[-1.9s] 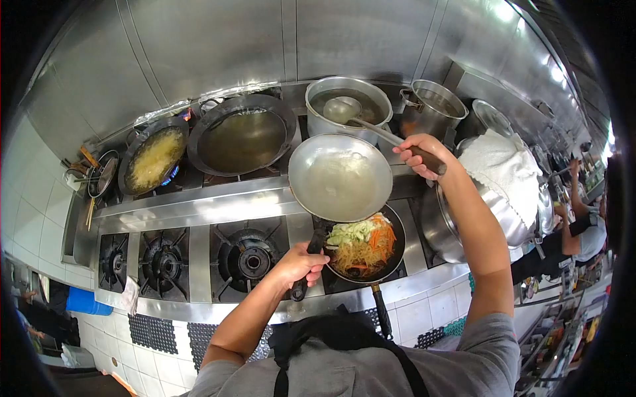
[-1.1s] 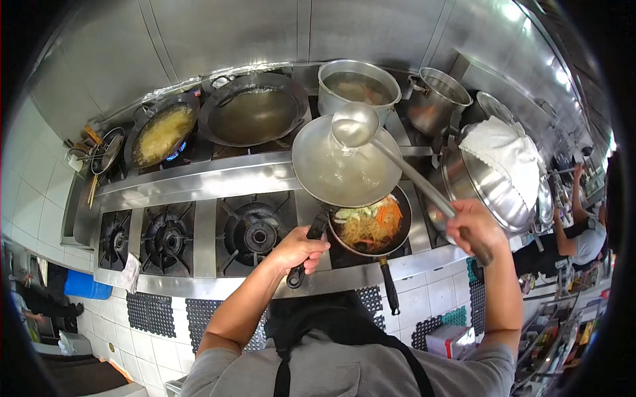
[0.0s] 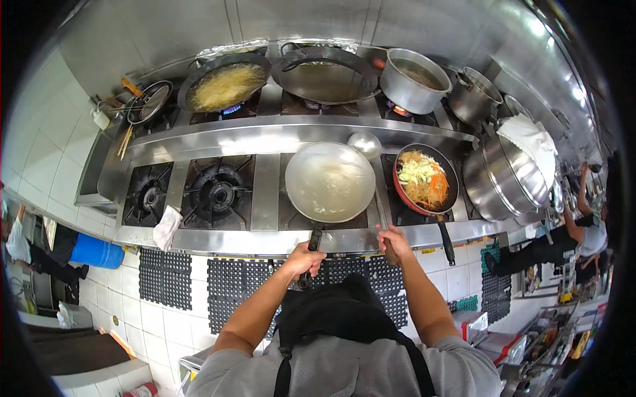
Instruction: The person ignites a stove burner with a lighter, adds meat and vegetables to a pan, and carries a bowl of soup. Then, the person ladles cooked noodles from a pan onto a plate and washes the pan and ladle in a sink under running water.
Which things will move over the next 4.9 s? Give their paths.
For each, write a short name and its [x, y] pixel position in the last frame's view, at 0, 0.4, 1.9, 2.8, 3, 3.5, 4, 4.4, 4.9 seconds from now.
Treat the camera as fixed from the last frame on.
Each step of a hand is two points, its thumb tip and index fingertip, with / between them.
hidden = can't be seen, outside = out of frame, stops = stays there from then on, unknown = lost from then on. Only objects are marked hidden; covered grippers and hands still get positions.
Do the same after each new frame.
silver frying pan with black handle: [330, 183] [347, 172] [399, 268] [324, 176] stops
green long-neck lighter: hidden hidden outside [380, 242] [369, 228] [346, 219] [344, 219] [348, 218] [383, 284]
left hand: [326, 255]/[318, 254] [336, 244]/[331, 246] outside [338, 231]/[334, 238] [332, 231]/[330, 238] [291, 253]/[292, 251] [290, 252]/[298, 250] [290, 252]/[299, 251] [295, 271]/[298, 273]
right hand: [380, 232]/[378, 226] [377, 240]/[384, 231] [412, 382]/[380, 385] [397, 256]/[391, 240] [383, 244]/[377, 231] [350, 224]/[357, 219] [349, 224]/[356, 222] [355, 225]/[362, 221] [390, 304]/[400, 294]

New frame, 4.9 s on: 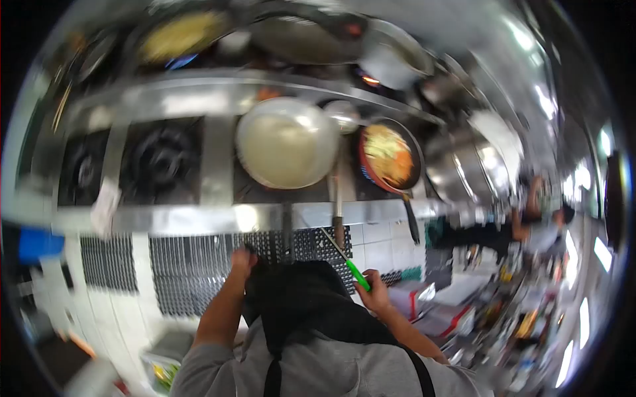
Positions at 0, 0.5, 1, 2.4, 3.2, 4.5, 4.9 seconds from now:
green long-neck lighter: [349, 263] [496, 374] hidden hidden hidden hidden hidden
left hand: [248, 248]/[251, 249] [320, 280]/[315, 281] [372, 315]/[366, 317] [277, 358]/[279, 358] [270, 361]/[273, 361] [178, 323]/[179, 324] [241, 340]/[243, 343]
right hand: [358, 284]/[368, 273] [479, 384]/[486, 387] outside [334, 223]/[337, 226] [335, 223]/[337, 225] [366, 202]/[365, 203] [296, 213]/[291, 213]

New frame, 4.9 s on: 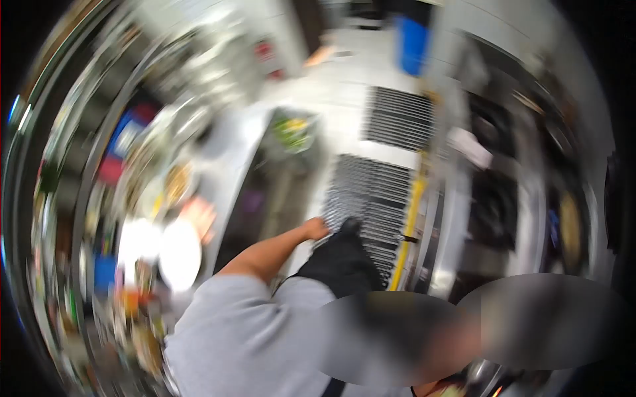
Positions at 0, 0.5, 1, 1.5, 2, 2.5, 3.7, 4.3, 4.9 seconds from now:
steel bowl of vegetables: hidden [132, 278] [142, 274] [159, 241] [403, 290] [496, 319] [494, 292] [458, 332] [458, 332]
white tofu slice: hidden hidden [148, 276] [173, 249] [395, 283] [497, 311] hidden [496, 304] [496, 304]
handful of raw meat slices: hidden [141, 267] [141, 267] [186, 252] [382, 292] [468, 322] [474, 306] [445, 337] [445, 337]
broccoli florets: hidden hidden hidden [166, 259] [384, 264] [479, 298] [478, 283] [446, 323] [447, 319]
left hand: [327, 231]/[320, 230] [199, 248]/[204, 248] [154, 279]/[154, 275] [166, 264]/[164, 243] [373, 282]/[398, 257] [473, 304]/[481, 297] [479, 279]/[489, 269] [432, 240]/[429, 233] [428, 244]/[426, 235]
right hand: [459, 326]/[459, 322] [375, 246]/[375, 243] [256, 262]/[258, 259] [195, 259]/[189, 243] [387, 293]/[408, 281] [495, 319]/[502, 312] [482, 325]/[488, 322] [458, 352]/[468, 344] [456, 355]/[466, 348]

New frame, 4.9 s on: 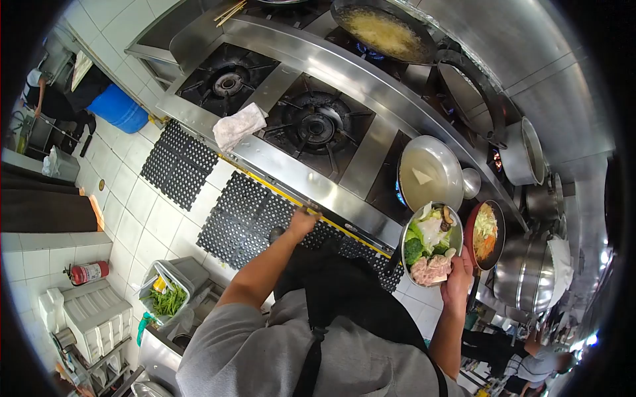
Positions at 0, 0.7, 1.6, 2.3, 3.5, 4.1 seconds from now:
steel bowl of vegetables: [432, 244] [428, 247] [425, 243] [420, 241] [382, 221] [313, 205]
handful of raw meat slices: [431, 269] [427, 272] [425, 267] [421, 265] [389, 246] [332, 226]
broccoli florets: [413, 250] [408, 253] [406, 248] [401, 245] [363, 232] [302, 226]
left hand: [321, 216]/[310, 209] [317, 204]/[314, 201] [324, 213]/[316, 209] [317, 204]/[316, 206] [326, 219]/[336, 215] [299, 236]/[285, 193]
right hand: [453, 255]/[452, 239] [451, 257]/[448, 243] [448, 253]/[446, 239] [443, 250]/[441, 237] [410, 226]/[405, 211] [343, 224]/[345, 181]

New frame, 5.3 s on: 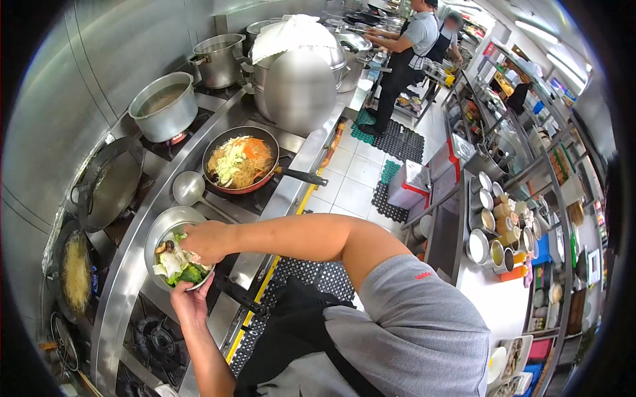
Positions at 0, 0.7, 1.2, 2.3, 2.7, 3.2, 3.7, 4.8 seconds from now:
steel bowl of vegetables: [183, 262] [168, 269] [174, 282] [173, 315] [180, 308] [175, 292] [174, 301] [188, 319]
handful of raw meat slices: hidden hidden [151, 213] [181, 258] stops
broccoli florets: [190, 275] [178, 281] [188, 287] [187, 320] [190, 313] [169, 271] [198, 250] [198, 250]
left hand: [190, 283]/[185, 263] [180, 289]/[172, 270] [182, 310]/[166, 295] [190, 334]/[171, 326] [192, 326]/[177, 317] [183, 311]/[175, 302] [178, 322]/[177, 308] [195, 344]/[179, 332]
right hand: [204, 261]/[190, 250] [184, 264]/[174, 256] [156, 222]/[146, 216] [197, 319]/[170, 304] [201, 305]/[179, 296] [177, 272]/[163, 263] [171, 264]/[166, 257] [168, 279]/[155, 274]

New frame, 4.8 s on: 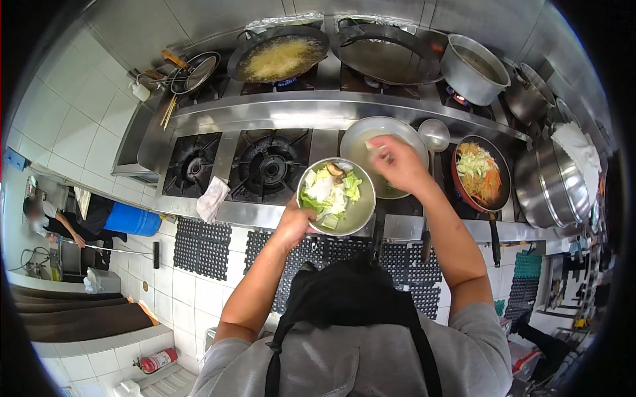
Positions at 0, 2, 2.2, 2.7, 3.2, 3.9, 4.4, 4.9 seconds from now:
steel bowl of vegetables: [336, 197] outside outside hidden hidden hidden hidden hidden
left hand: [315, 215]/[314, 191] outside outside [292, 381]/[273, 388] [270, 279]/[249, 271] [182, 285]/[179, 281] [139, 204]/[139, 202] [158, 85]/[159, 76]
right hand: [376, 165]/[372, 148] [367, 386]/[364, 382] [373, 370]/[370, 368] [394, 301]/[393, 298] [428, 279]/[430, 276] [242, 266]/[241, 266] [207, 196]/[207, 189] [212, 200]/[220, 196]

